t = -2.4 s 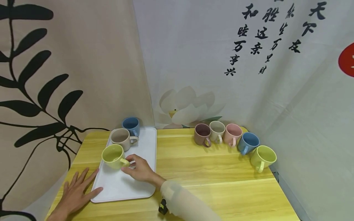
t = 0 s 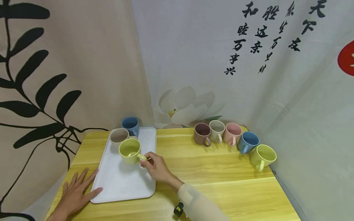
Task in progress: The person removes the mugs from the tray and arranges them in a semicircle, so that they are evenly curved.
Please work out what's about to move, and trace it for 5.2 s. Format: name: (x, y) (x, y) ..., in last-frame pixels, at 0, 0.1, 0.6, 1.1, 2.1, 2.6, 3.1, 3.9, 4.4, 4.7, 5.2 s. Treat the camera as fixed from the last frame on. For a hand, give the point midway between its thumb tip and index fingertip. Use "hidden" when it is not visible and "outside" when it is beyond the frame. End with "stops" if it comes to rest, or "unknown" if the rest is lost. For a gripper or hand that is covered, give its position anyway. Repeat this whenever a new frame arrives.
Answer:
yellow-green mug: (131, 150) (132, 150) (141, 148) (153, 145) (178, 138) (184, 138) (187, 137) stops
right hand: (138, 161) (140, 161) (149, 159) (160, 155) (182, 150) (187, 149) (188, 147) (189, 148) stops

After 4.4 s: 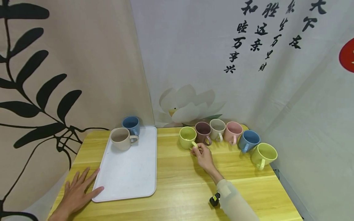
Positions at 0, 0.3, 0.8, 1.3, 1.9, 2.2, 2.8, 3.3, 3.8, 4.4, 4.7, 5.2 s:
right hand: (190, 148) (191, 148) (192, 148) (192, 147) (191, 148) (193, 148) (188, 145) (172, 142) (154, 141) (142, 141) (139, 141) (136, 140)

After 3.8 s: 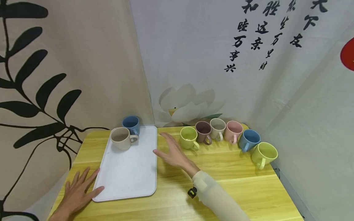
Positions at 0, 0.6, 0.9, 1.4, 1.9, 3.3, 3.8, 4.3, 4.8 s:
beige mug: (121, 138) (121, 138) (121, 138) (121, 138) (121, 138) (122, 141) (126, 148) (136, 147) (152, 148)
right hand: (154, 141) (143, 141) (139, 141) (136, 140) (133, 140) (128, 149) (133, 155) (145, 155) (161, 157)

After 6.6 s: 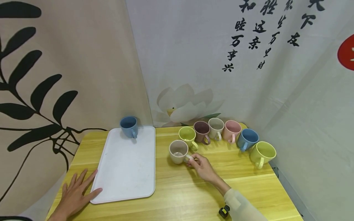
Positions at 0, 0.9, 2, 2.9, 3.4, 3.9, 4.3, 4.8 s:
right hand: (186, 161) (186, 159) (187, 146) (155, 138) (137, 136) (131, 133) stops

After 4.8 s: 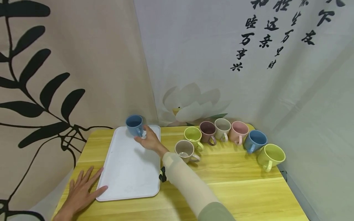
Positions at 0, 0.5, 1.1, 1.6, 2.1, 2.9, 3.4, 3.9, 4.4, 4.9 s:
blue mug: (135, 125) (135, 125) (136, 128) (133, 133) (130, 139) (145, 157) (162, 165) (177, 170) (182, 171) (184, 172)
right hand: (136, 131) (134, 133) (136, 135) (137, 139) (137, 147) (155, 164) (171, 172) (186, 177) (192, 177) (193, 177)

